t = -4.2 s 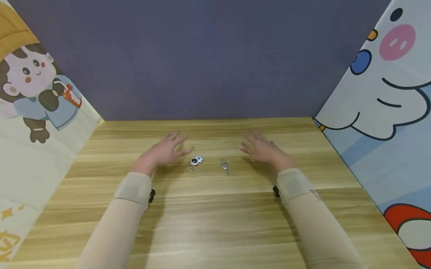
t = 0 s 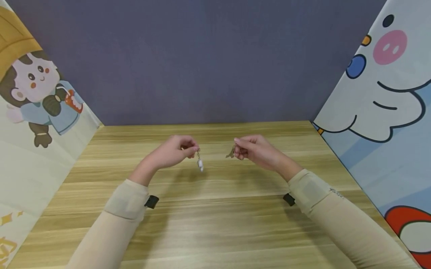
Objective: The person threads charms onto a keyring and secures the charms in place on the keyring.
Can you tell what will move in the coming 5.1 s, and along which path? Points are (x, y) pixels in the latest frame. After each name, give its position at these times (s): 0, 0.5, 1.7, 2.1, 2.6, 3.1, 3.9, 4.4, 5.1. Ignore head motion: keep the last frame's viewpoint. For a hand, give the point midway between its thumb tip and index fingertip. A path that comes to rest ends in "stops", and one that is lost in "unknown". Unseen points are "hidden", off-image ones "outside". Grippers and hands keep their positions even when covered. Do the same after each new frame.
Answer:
white astronaut keychain charm: (201, 164) (201, 165) (212, 166) (215, 169) (216, 171) (219, 174) (221, 175) (223, 168) (218, 163)
silver key with keyring: (232, 152) (231, 158) (231, 161) (231, 161) (227, 166) (227, 166) (227, 165) (227, 162) (227, 157)
left hand: (200, 150) (201, 151) (212, 155) (214, 156) (216, 157) (219, 161) (225, 165) (226, 156) (226, 153)
right hand: (237, 146) (237, 155) (231, 164) (231, 162) (233, 163) (230, 166) (229, 165) (227, 159) (228, 153)

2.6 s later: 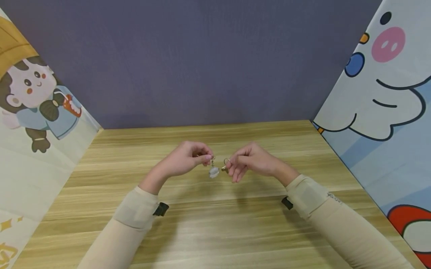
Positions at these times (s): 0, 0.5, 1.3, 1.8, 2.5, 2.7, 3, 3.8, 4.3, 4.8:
white astronaut keychain charm: (214, 173) (217, 176) (219, 177) (221, 170) (216, 165) (222, 171) (218, 171) (207, 171) stops
silver key with keyring: (226, 167) (225, 168) (225, 167) (225, 164) (225, 158) (227, 160) (230, 160) (233, 165) (232, 163) (232, 169)
left hand: (214, 159) (217, 163) (223, 167) (224, 158) (223, 154) (223, 154) (222, 156) (222, 159) (224, 160) (225, 162)
right hand: (231, 165) (229, 167) (227, 166) (225, 160) (226, 154) (228, 152) (227, 151) (226, 154) (231, 157) (232, 162)

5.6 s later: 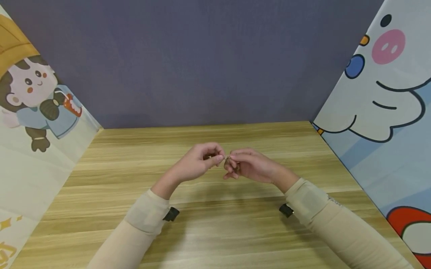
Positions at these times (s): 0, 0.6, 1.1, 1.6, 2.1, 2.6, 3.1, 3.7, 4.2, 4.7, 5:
white astronaut keychain charm: hidden hidden hidden (203, 174) (201, 164) (201, 166) (204, 164) (203, 160) (201, 157) (200, 159) (202, 162)
silver key with keyring: (231, 167) (232, 164) (233, 167) (235, 162) (236, 163) (241, 162) (243, 161) (240, 159) (238, 156) (235, 158) (233, 161)
left hand: (225, 161) (225, 163) (223, 163) (225, 165) (214, 169) (213, 172) (212, 168) (211, 165) (209, 161) (208, 163) (209, 166)

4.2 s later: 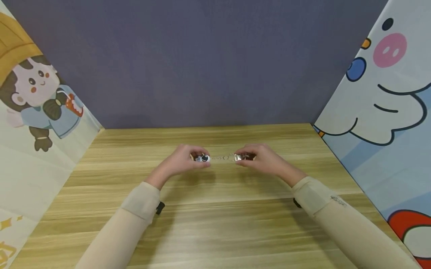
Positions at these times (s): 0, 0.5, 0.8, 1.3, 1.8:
silver key with keyring: (239, 157) (236, 159) (234, 162) (234, 165) (232, 166)
left hand: (211, 162) (209, 164) (210, 167) (209, 170) (208, 172)
right hand: (237, 161) (232, 162) (231, 165) stops

